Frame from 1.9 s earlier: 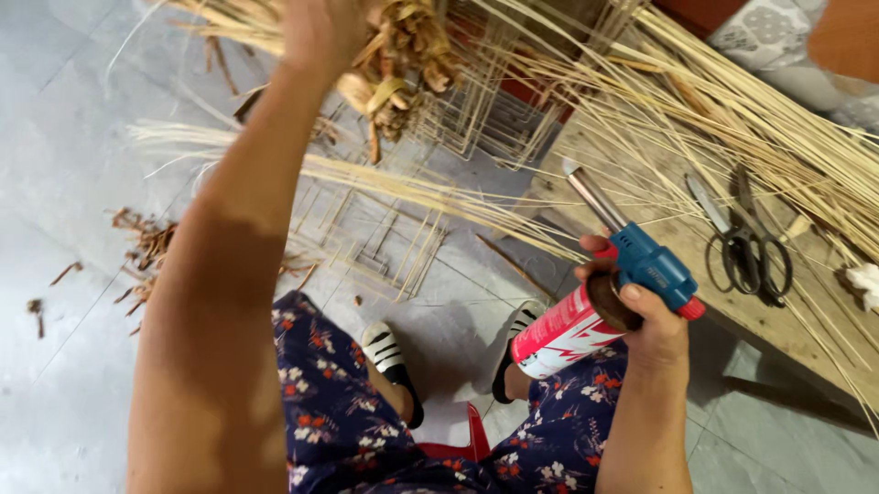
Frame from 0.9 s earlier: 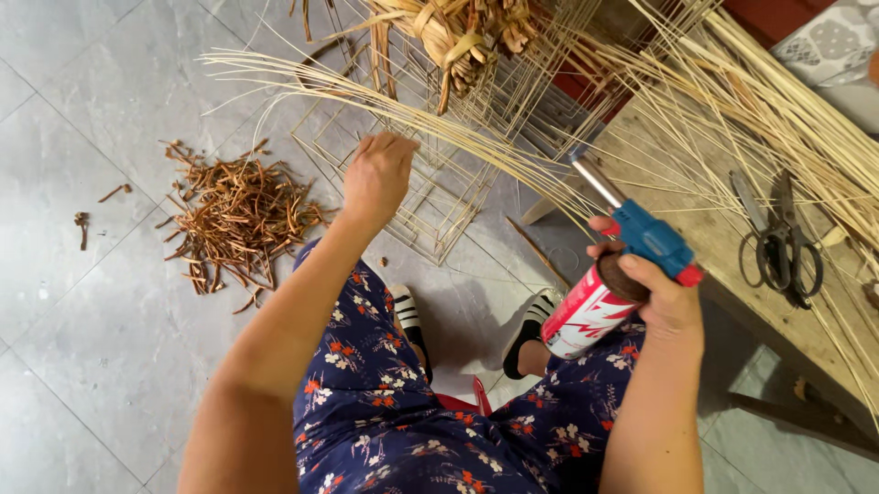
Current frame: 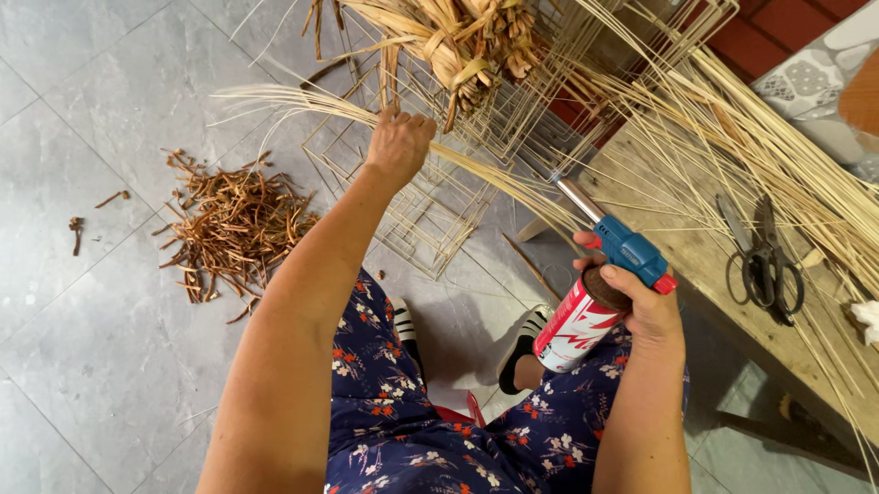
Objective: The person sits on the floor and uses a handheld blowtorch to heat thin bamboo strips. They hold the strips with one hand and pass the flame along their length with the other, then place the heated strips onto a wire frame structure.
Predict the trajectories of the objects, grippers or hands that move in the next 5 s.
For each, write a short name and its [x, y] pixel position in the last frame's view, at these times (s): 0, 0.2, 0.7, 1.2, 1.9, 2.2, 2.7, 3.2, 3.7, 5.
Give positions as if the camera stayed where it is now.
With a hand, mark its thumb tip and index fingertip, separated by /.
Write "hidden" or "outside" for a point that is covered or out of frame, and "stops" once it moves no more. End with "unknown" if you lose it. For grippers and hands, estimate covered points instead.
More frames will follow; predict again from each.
blue blowtorch with red and white gas canister: [604, 285] [604, 287] [603, 287] [605, 284] [608, 278] [613, 279] [618, 280] [618, 297] [563, 327] [595, 308]
thin bamboo strip: hidden hidden hidden hidden [487, 122] [473, 111] [464, 119] [462, 146] [463, 181] [470, 228]
left hand: [419, 138]/[425, 134] [418, 137]/[425, 138] [453, 142]/[454, 141] [471, 150]/[464, 149] [487, 107]/[482, 111] [458, 71]/[474, 80] outside [344, 113]/[344, 121] [376, 257]/[378, 248] [348, 313]/[353, 299]
right hand: [607, 273]/[603, 230] [609, 273]/[605, 231] [606, 272]/[604, 234] [608, 268]/[605, 230] [614, 260]/[610, 224] [619, 261]/[615, 224] [623, 262]/[622, 224] [628, 281]/[628, 238] [570, 322]/[554, 272] [616, 295]/[608, 249]

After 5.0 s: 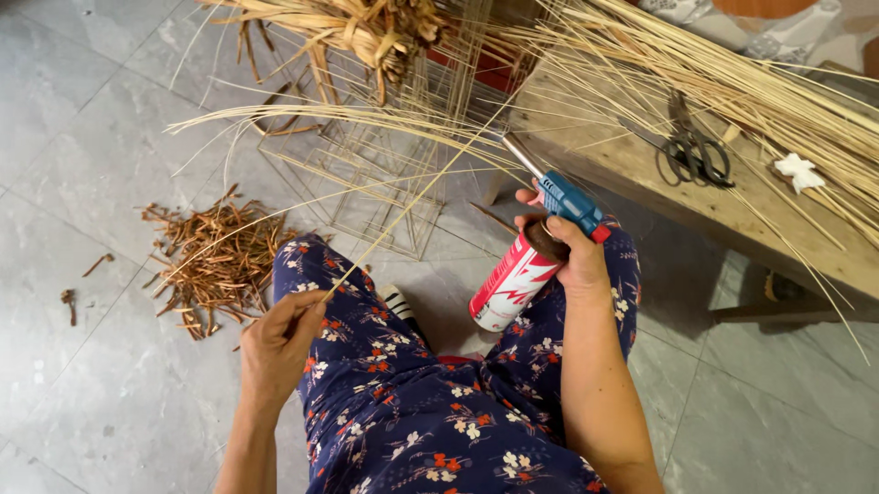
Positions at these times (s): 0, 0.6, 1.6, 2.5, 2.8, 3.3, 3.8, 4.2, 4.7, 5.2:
blue blowtorch with red and white gas canister: [543, 243] [564, 227] [574, 227] [628, 202] [640, 200] [605, 238] [589, 257] [562, 269] [528, 287] [525, 286]
thin bamboo strip: [412, 203] [443, 205] [447, 207] [462, 220] [469, 224] [479, 216] [473, 208] [463, 200] [448, 192] [448, 199]
left hand: [321, 306]/[323, 294] [318, 322]/[320, 308] [314, 326]/[317, 310] [311, 340]/[314, 326] [318, 341]/[321, 325] [328, 335]/[333, 320] [332, 321]/[338, 308] [340, 303]/[344, 290] [360, 275]/[364, 264] [372, 269]/[375, 257]
right hand: [554, 223]/[540, 188] [580, 204]/[571, 172] [593, 202]/[584, 174] [659, 176]/[650, 161] [668, 173]/[661, 155] [626, 212]/[615, 183] [604, 239]/[589, 202] [573, 257]/[554, 216] [534, 279]/[509, 242] [534, 275]/[508, 235]

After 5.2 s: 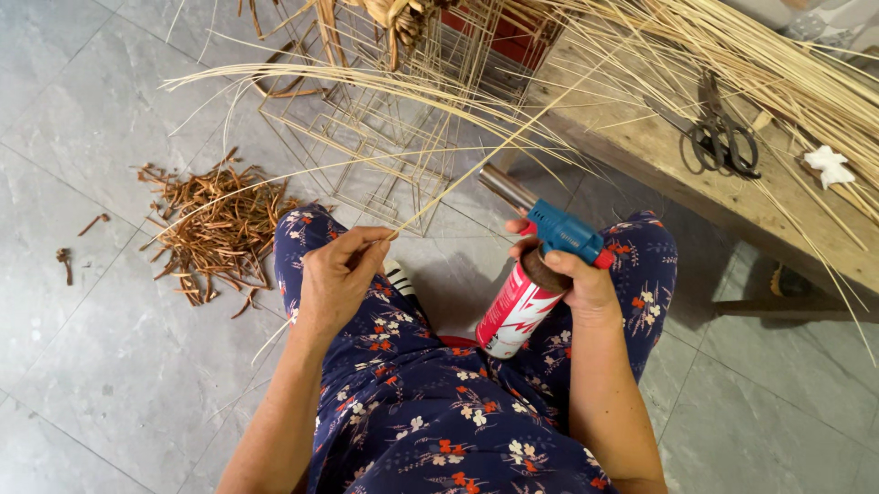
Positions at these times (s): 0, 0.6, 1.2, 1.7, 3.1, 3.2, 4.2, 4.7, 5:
blue blowtorch with red and white gas canister: [543, 270] [580, 250] [534, 277] [526, 276] [555, 266] [550, 265] [585, 236] [522, 280] [529, 273]
thin bamboo strip: [467, 174] [466, 171] [461, 182] [466, 206] [418, 197] [418, 197] [484, 214] [416, 179] [415, 186]
left hand: [384, 245]/[387, 232] [378, 247]/[381, 234] [413, 218]/[422, 200] [445, 230]/[448, 218] [379, 225]/[377, 215] [380, 225]/[378, 215] [382, 256]/[386, 245] [377, 207]/[375, 198] [378, 213]/[375, 204]
right hand: [553, 260]/[527, 216] [601, 231]/[583, 189] [543, 274]/[516, 237] [537, 271]/[511, 233] [568, 249]/[550, 205] [560, 251]/[542, 209] [606, 225]/[590, 161] [524, 271]/[505, 234] [536, 259]/[520, 221]

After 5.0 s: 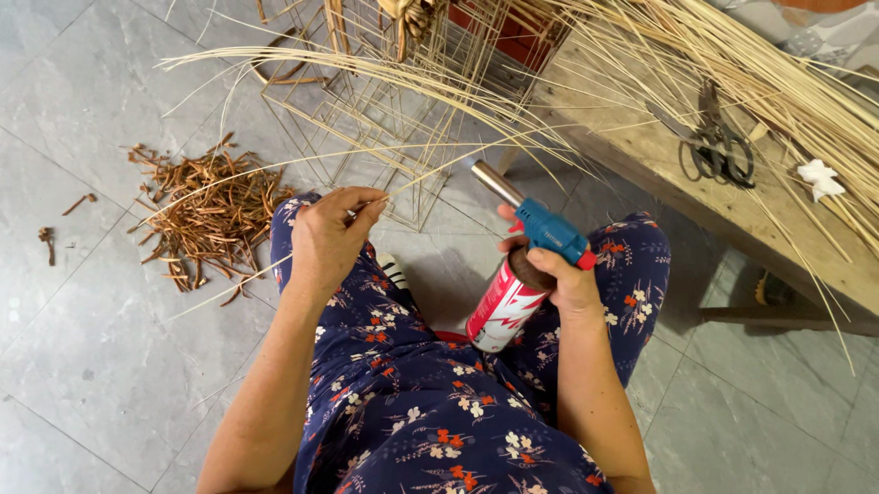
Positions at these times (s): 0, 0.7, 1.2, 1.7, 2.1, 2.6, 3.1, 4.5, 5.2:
blue blowtorch with red and white gas canister: [529, 269] [551, 255] [546, 262] [525, 266] [510, 251] [546, 237] [494, 284] [524, 250] [487, 255]
thin bamboo strip: [419, 178] [422, 176] [412, 175] [419, 177] [455, 216] [396, 200] [399, 185] [406, 194] [426, 217]
left hand: [380, 203]/[378, 194] [377, 205]/[377, 194] [376, 201]/[376, 191] [395, 198]/[396, 192] [439, 231]/[440, 216] [356, 232]/[356, 227] [364, 217]/[360, 210] [363, 231]/[362, 223] [403, 239]/[403, 228]
right hand: [536, 256]/[521, 218] [562, 238]/[553, 200] [556, 247]/[542, 204] [534, 254]/[516, 210] [518, 240]/[506, 201] [559, 228]/[543, 170] [494, 277]/[479, 242] [531, 228]/[521, 197] [489, 244]/[473, 213]

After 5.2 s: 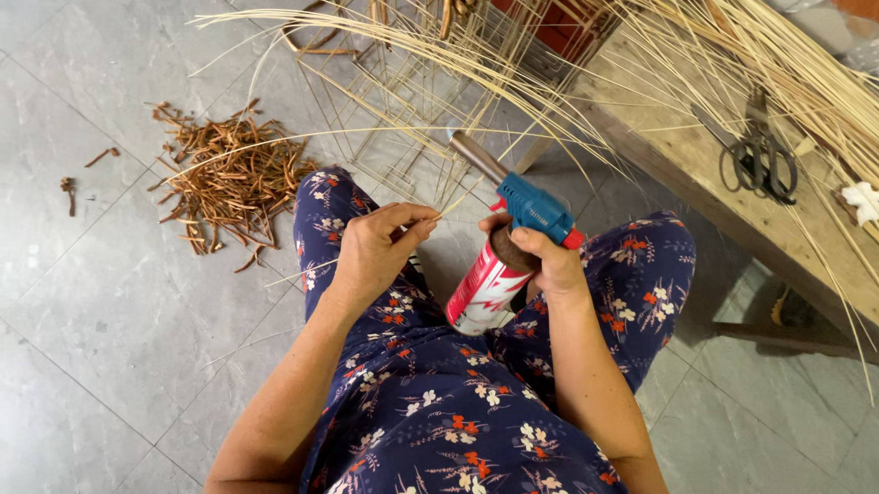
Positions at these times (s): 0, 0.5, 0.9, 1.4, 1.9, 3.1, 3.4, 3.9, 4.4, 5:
blue blowtorch with red and white gas canister: [514, 247] [518, 247] [525, 249] [501, 266] [520, 252] [489, 280] [491, 274] [501, 283] [506, 279] [506, 276]
thin bamboo strip: [456, 203] [463, 210] [419, 175] [412, 177] [411, 180] [432, 211] [442, 228] [412, 180] [413, 180] [419, 176]
left hand: [431, 223]/[432, 212] [437, 225]/[446, 211] [386, 208]/[387, 203] [376, 207]/[375, 199] [374, 212]/[374, 201] [417, 228]/[408, 213] [407, 248]/[412, 240] [378, 217]/[384, 204] [378, 218]/[381, 207] [372, 223]/[377, 216]
right hand: [518, 236]/[503, 203] [526, 236]/[512, 188] [534, 241]/[522, 195] [500, 256]/[487, 216] [525, 232]/[517, 194] [493, 277]/[466, 209] [495, 266]/[473, 213] [502, 281]/[486, 224] [509, 273]/[493, 222] [511, 270]/[492, 222]

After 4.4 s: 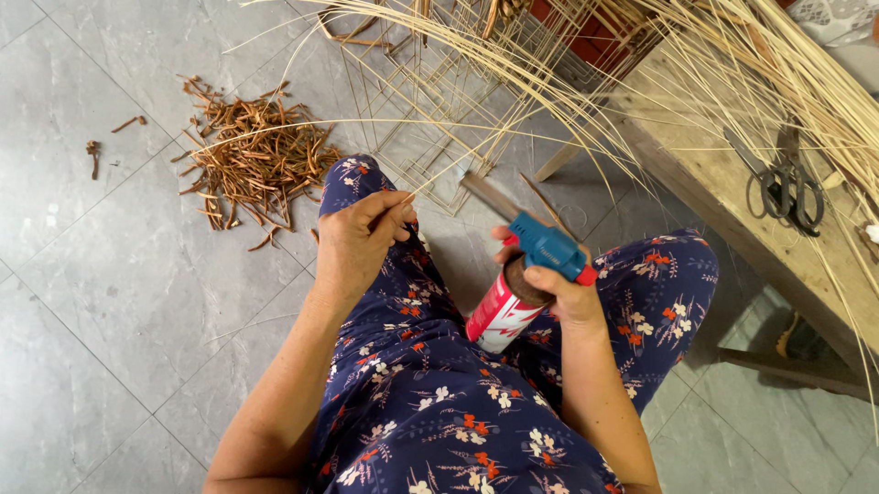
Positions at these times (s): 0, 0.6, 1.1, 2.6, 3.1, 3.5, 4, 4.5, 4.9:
blue blowtorch with red and white gas canister: [526, 280] [526, 277] [532, 275] [600, 265] [608, 254] [630, 230] [636, 201] stops
thin bamboo strip: [442, 173] [449, 169] [476, 168] [557, 147] [566, 192] [492, 196] [499, 164] [549, 163] outside
left hand: [404, 208]/[407, 196] [398, 212]/[403, 205] [368, 211]/[379, 218] [306, 197]/[323, 202] [285, 237]/[302, 241] [126, 253]/[155, 274] [340, 218]/[354, 208] [554, 175]/[553, 149] [515, 5]/[520, 6]
right hand: [531, 274]/[518, 223] [533, 272]/[517, 222] [539, 267]/[521, 223] [624, 247]/[621, 222] [643, 237]/[623, 196] [664, 209]/[654, 177] [675, 183]/[663, 128] [678, 187]/[669, 122] [677, 192]/[653, 132]

